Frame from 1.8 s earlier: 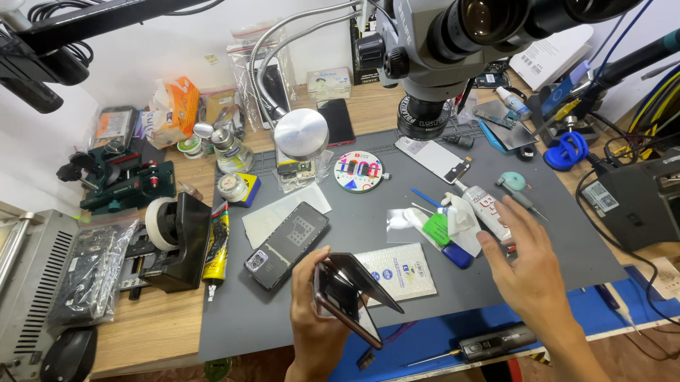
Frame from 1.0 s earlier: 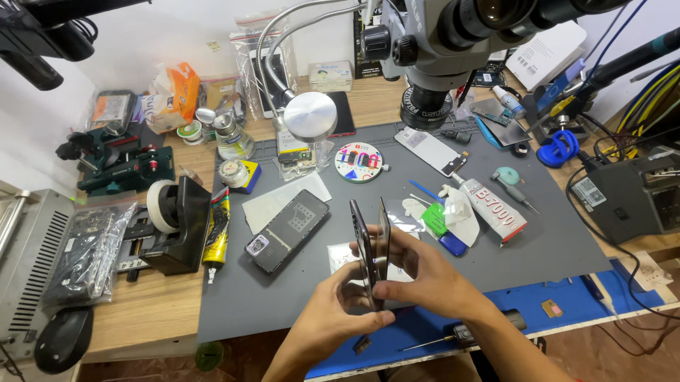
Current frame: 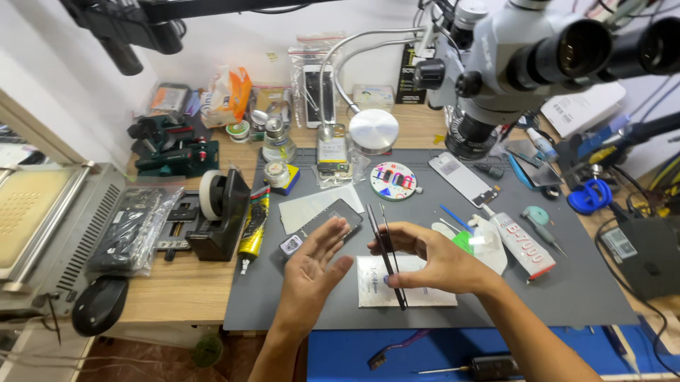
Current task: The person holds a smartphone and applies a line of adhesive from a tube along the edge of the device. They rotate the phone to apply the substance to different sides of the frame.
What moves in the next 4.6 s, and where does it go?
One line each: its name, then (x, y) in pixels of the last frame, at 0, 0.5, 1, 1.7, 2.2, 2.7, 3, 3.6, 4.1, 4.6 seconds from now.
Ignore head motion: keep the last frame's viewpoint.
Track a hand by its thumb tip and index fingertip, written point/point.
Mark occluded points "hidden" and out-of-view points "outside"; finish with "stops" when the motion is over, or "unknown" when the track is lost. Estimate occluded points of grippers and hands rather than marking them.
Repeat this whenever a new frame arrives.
dark smartphone with lifted screen: (389, 257) (359, 258) (362, 263) (354, 273) (338, 273) (340, 269) (345, 261) (361, 263) stops
yellow and black adhesive tube: (254, 226) (254, 226) (254, 226) (254, 226) (257, 214) (453, 217) (554, 271) (532, 257) (527, 268) (549, 263)
white B-7000 glue tube: (522, 244) (522, 244) (522, 244) (522, 244) (522, 244) (522, 244) (522, 244) (522, 244) (527, 232) (540, 185)
small grey screwdriver: (546, 233) (546, 233) (546, 233) (546, 233) (546, 233) (546, 233) (546, 233) (546, 233) (546, 233) (551, 219)
left hand: (349, 258)/(339, 219) (361, 270)/(338, 220) (373, 283)/(349, 228) (363, 289)/(343, 237) (340, 294)/(337, 244) (352, 293)/(334, 239) (341, 268)/(319, 229) (350, 268)/(327, 231) stops
right hand: (388, 286)/(376, 234) (369, 294)/(347, 244) (379, 302)/(352, 244) (293, 234)/(279, 221) (241, 255)/(225, 261) (463, 227)/(457, 191) (562, 222)/(543, 230) (519, 242)/(523, 248) (518, 251)/(516, 260) (562, 235)/(547, 248)

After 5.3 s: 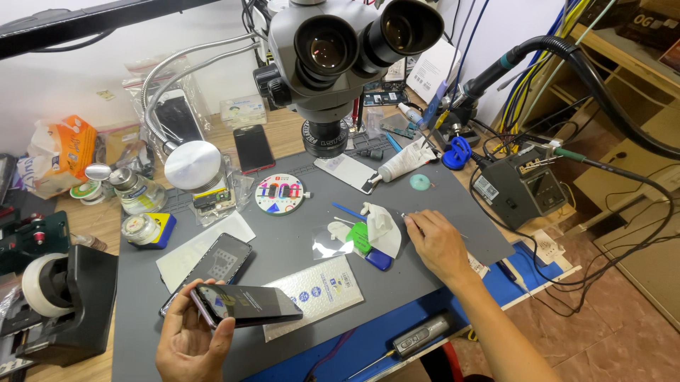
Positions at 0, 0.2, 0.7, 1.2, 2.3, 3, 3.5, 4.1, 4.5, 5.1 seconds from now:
dark smartphone with lifted screen: (246, 305) (246, 305) (246, 305) (246, 305) (243, 304) (246, 307) (251, 305) (268, 296) (276, 294) (286, 292)
yellow and black adhesive tube: (474, 265) (423, 229) (419, 230) (473, 266) (435, 241) (449, 256) (457, 259) (502, 269) (491, 260) (456, 274)
small grey screwdriver: (432, 204) (434, 209) (439, 221) stops
left hand: (231, 319)/(199, 285) (231, 319)/(200, 285) (232, 319)/(201, 286) (232, 320)/(203, 285) (225, 317)/(194, 287) (209, 320)/(191, 293) (209, 311)/(198, 288) (225, 297)/(219, 277) (223, 293)/(230, 273) (233, 294)/(235, 280)
right hand: (409, 222)/(407, 219) (409, 229)/(417, 221) (402, 228)/(410, 211) (403, 221)/(403, 216) (424, 258)/(441, 232) (478, 259)/(496, 275) (489, 272)/(480, 285) (550, 258)/(521, 250) (522, 246)/(512, 247) (503, 264)/(455, 239)

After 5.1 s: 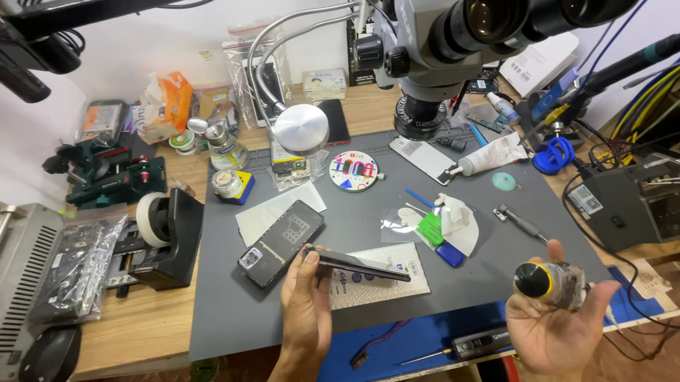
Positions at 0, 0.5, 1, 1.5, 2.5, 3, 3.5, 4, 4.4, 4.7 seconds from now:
yellow and black adhesive tube: (552, 283) (482, 293) (412, 306) (388, 304) stops
left hand: (310, 258)/(308, 245) (313, 259)/(311, 246) (317, 261)/(315, 251) stops
right hand: (614, 284)/(551, 246) (538, 289)/(476, 265) (417, 309)/(407, 281) (381, 307)/(376, 279) (379, 308)/(375, 278) (375, 305)/(372, 277) (375, 309)/(373, 280) (377, 310)/(373, 279) (378, 309)/(373, 279) (383, 302)/(379, 281)

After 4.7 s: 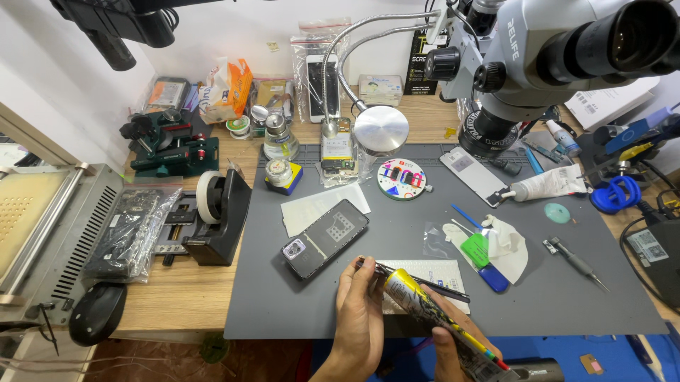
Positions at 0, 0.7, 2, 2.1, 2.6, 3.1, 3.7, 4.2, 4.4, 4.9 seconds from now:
right hand: (435, 317)/(429, 295) (429, 318)/(423, 290) (434, 314)/(429, 292) (435, 317)/(430, 291) (438, 314)/(431, 292) (437, 314)/(429, 290) (440, 312)/(432, 292) (443, 315)/(435, 292) (444, 315)/(437, 293) (450, 316)/(440, 292)

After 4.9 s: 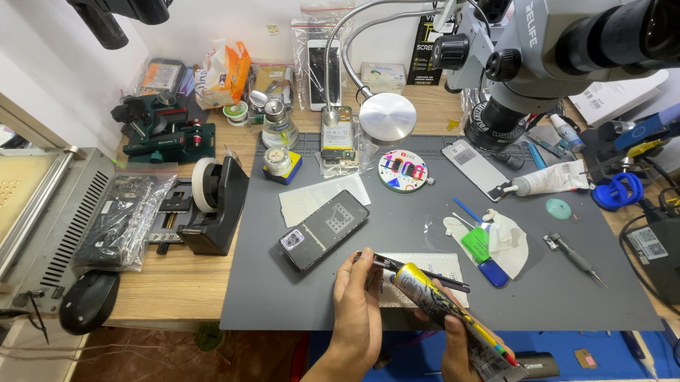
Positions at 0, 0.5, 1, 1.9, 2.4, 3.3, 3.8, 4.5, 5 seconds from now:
yellow and black adhesive tube: (450, 315) (456, 317) (461, 319) (469, 322) (475, 325) (485, 330) (490, 333) (496, 336) (501, 338)
right hand: (451, 310)/(441, 285) (456, 312)/(444, 289) (463, 310)/(449, 286) (469, 315)/(459, 290) (475, 317)/(465, 293) (484, 323)/(477, 302) (492, 328)/(483, 304) (500, 332)/(490, 305) (504, 334)/(496, 310)

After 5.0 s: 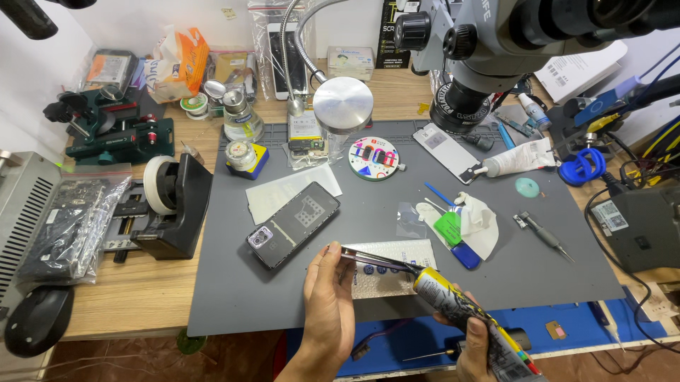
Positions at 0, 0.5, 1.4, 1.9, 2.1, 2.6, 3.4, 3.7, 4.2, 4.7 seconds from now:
yellow and black adhesive tube: (474, 319) (472, 319) (480, 320) (488, 321) (490, 322) (495, 324) (504, 327) (506, 328) (508, 327) (539, 328)
right hand: (475, 315)/(469, 292) (472, 314)/(467, 291) (477, 311)/(473, 298) (490, 315)/(481, 297) (491, 315)/(484, 298) (497, 318)/(488, 300) (506, 319)/(497, 303) (505, 318)/(492, 309) (504, 318)/(491, 309) (549, 316)/(528, 327)

